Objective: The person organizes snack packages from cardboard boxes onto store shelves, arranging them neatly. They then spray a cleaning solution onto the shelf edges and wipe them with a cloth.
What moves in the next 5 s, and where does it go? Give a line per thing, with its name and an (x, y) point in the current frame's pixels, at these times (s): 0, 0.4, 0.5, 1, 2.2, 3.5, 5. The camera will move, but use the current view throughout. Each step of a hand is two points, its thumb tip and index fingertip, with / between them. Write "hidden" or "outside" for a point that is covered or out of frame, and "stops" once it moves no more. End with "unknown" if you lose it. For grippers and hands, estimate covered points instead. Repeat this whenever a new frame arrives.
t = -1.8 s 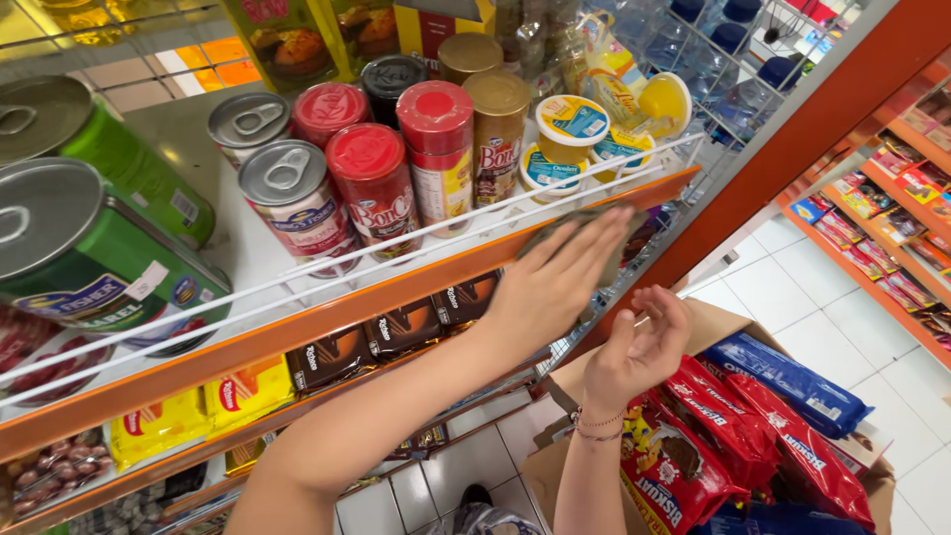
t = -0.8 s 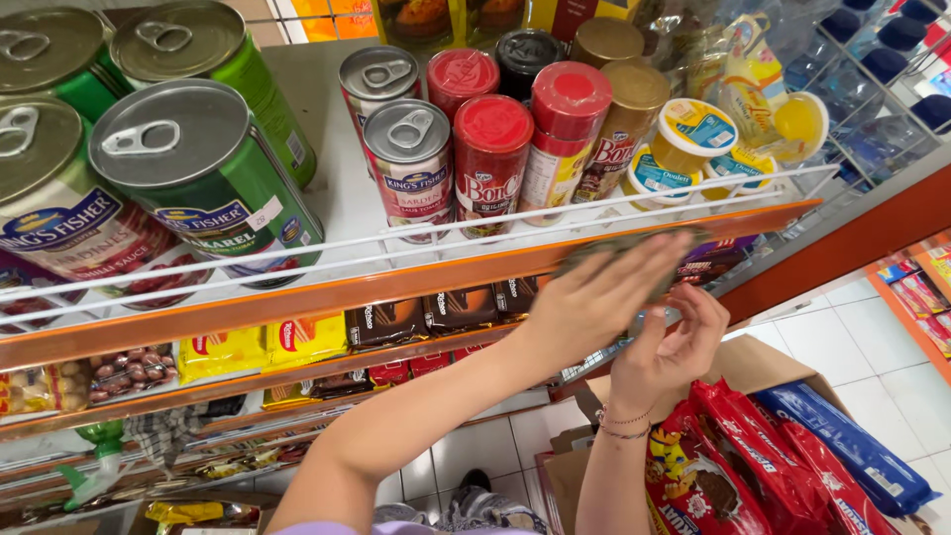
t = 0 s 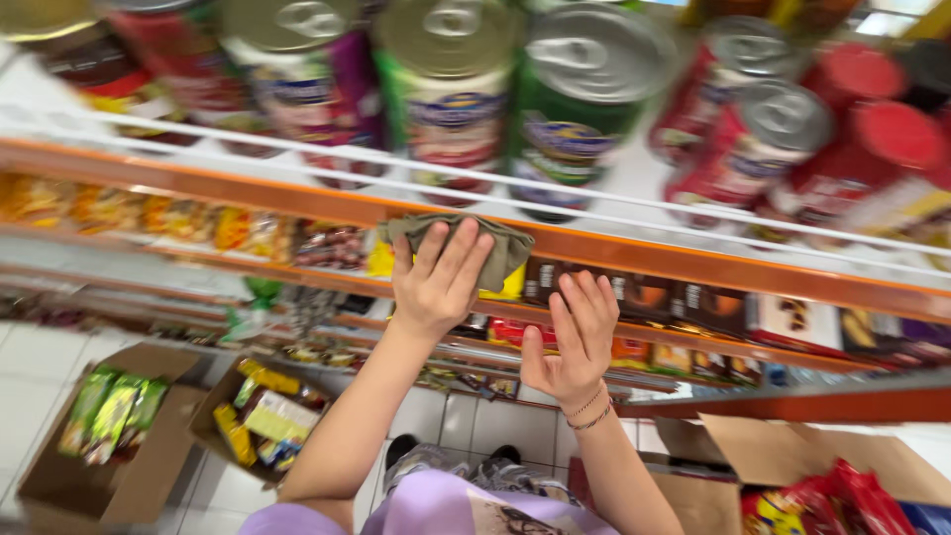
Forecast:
olive green cloth: (458, 247) (154, 204) (66, 186) (117, 261) (336, 293) (735, 376) (646, 354)
left hand: (468, 262)/(483, 232) (187, 228)/(123, 176) (108, 215)/(15, 156) (138, 277)/(85, 241) (356, 301)/(369, 283) (716, 398)/(763, 379) (646, 385)/(680, 347)
right hand: (541, 323)/(558, 294) (339, 312)/(324, 285) (299, 307)/(279, 280) (270, 294)/(257, 266) (393, 318)/(395, 292) (687, 477)/(707, 459) (685, 396)/(707, 374)

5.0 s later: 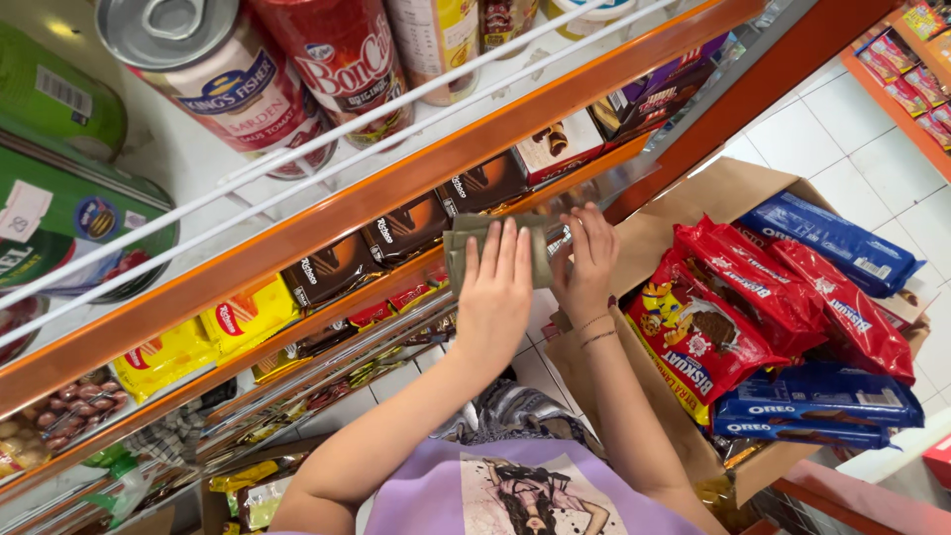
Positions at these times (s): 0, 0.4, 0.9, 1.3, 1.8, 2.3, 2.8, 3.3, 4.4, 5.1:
olive green cloth: (496, 253) (555, 233) (627, 198) (512, 251) (261, 381) outside outside outside (112, 388) (112, 388)
grey checkered cloth: (168, 438) (168, 438) (168, 438) (168, 438) (168, 438) (168, 438) (168, 438) (168, 438) (168, 438) (193, 452)
left hand: (516, 277)/(517, 226) (570, 252)/(561, 219) (636, 219)/(631, 194) (539, 268)/(530, 228) (336, 358)/(319, 323) (105, 503)/(76, 474) outside (174, 504)/(126, 459) (263, 392)/(242, 379) (160, 532)/outside
right hand: (567, 247)/(566, 218) (598, 255)/(608, 224) (641, 260)/(661, 234) (557, 279)/(561, 264) (391, 327)/(375, 329) (204, 451)/(178, 462) (118, 507)/(89, 514) (213, 457)/(204, 438) (275, 409)/(280, 362) (235, 463)/(156, 427)

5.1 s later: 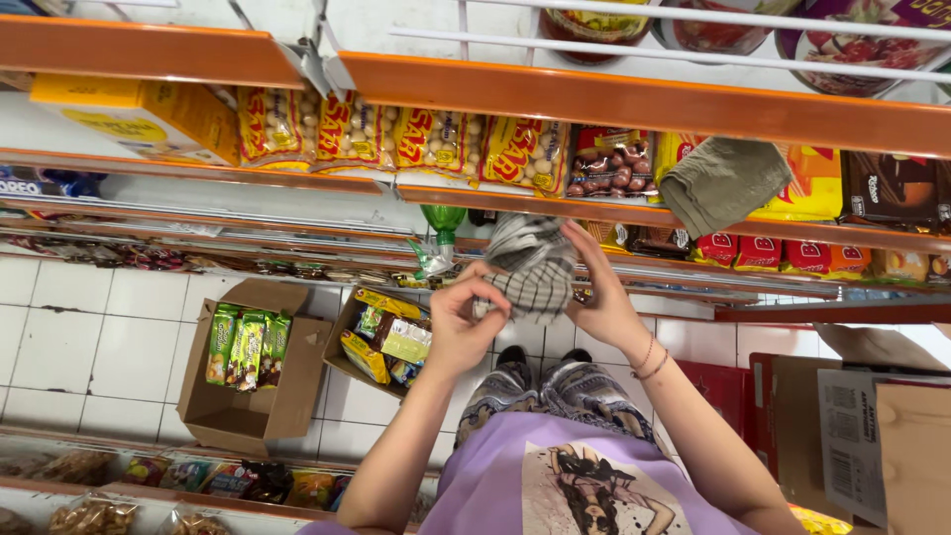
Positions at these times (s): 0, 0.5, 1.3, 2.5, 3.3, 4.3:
grey checkered cloth: (529, 267) (470, 284) (464, 308) (393, 218) hidden hidden
left hand: (504, 311)/(504, 305) (387, 270)/(365, 254) (459, 320)/(473, 318) (409, 274)/(328, 202) unknown
right hand: (568, 302)/(560, 229) (538, 331)/(514, 298) (487, 280)/(469, 263) (617, 268)/(624, 200) unknown

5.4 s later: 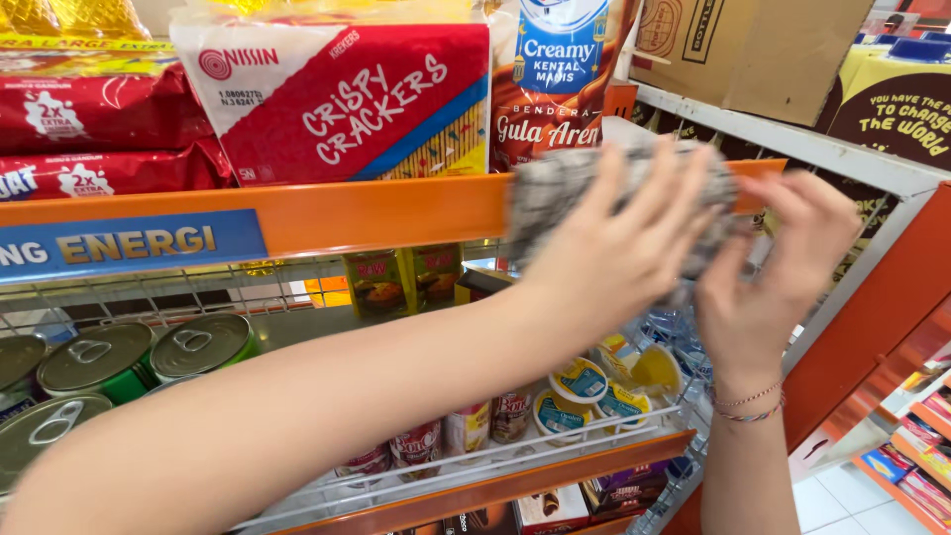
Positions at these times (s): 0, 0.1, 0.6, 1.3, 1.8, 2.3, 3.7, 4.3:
grey checkered cloth: (621, 215) (552, 216) (590, 222) (669, 217) (451, 258) (311, 257) outside outside
left hand: (659, 255)/(703, 196) (599, 243)/(648, 178) (634, 217)/(645, 166) (716, 226)/(721, 166) (492, 251)/(502, 174) (345, 294)/(373, 217) outside outside
right hand: (740, 235)/(756, 197) (699, 216)/(728, 157) (680, 220)/(725, 201) (695, 262)/(826, 211) (568, 296)/(618, 219) (460, 312)/(475, 237) outside outside

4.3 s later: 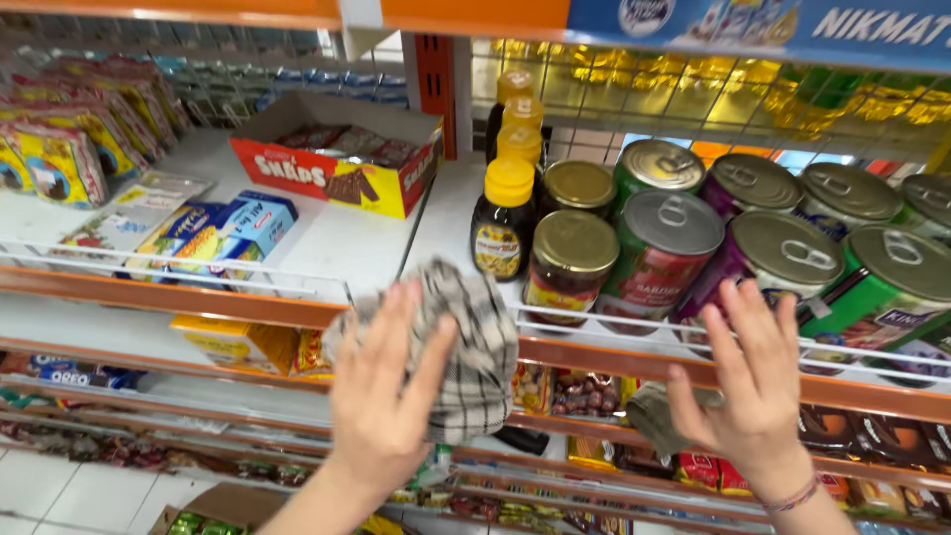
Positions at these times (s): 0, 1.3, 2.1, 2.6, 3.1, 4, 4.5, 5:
grey checkered cloth: (434, 354) (610, 373) (607, 357) (604, 364) (507, 361) (524, 355) (620, 364) (834, 408)
left hand: (421, 362)/(447, 301) (622, 387)/(648, 359) (608, 366)/(643, 338) (613, 370)/(651, 346) (525, 358)/(547, 334) (551, 358)/(577, 340) (641, 367)/(676, 344) (859, 416)/(932, 407)
right hand: (680, 359)/(714, 305) (672, 378)/(692, 334) (692, 375)/(708, 348) (698, 373)/(707, 376) (693, 371)/(699, 379) (686, 366)/(692, 374) (752, 394)/(772, 395) (907, 466)/(933, 476)

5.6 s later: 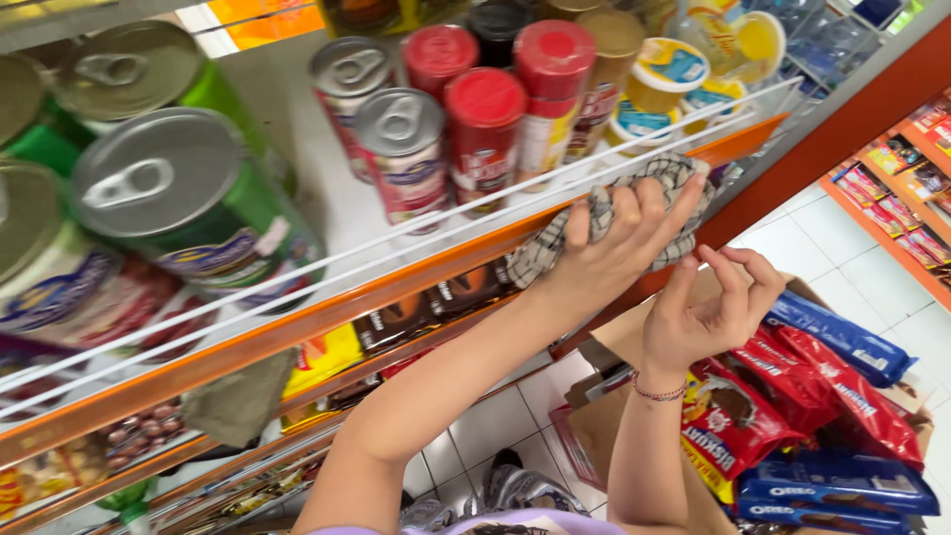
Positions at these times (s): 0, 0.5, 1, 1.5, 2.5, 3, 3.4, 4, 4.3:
grey checkered cloth: (617, 220) (743, 172) (611, 184) (715, 161) (288, 314) (41, 420) outside outside (140, 456)
left hand: (644, 219)/(683, 176) (789, 203)/(830, 140) (631, 188)/(685, 133) (735, 188)/(779, 125) (331, 309)/(331, 273) (81, 412)/(53, 390) outside (46, 530)/outside (199, 433)/(105, 462)
right hand: (689, 256)/(702, 253) (782, 240)/(793, 231) (791, 199)/(799, 191) (759, 208)/(824, 188) (356, 369)/(353, 295) (144, 494)/(76, 440) outside (160, 478)/(113, 442) (216, 452)/(182, 420)

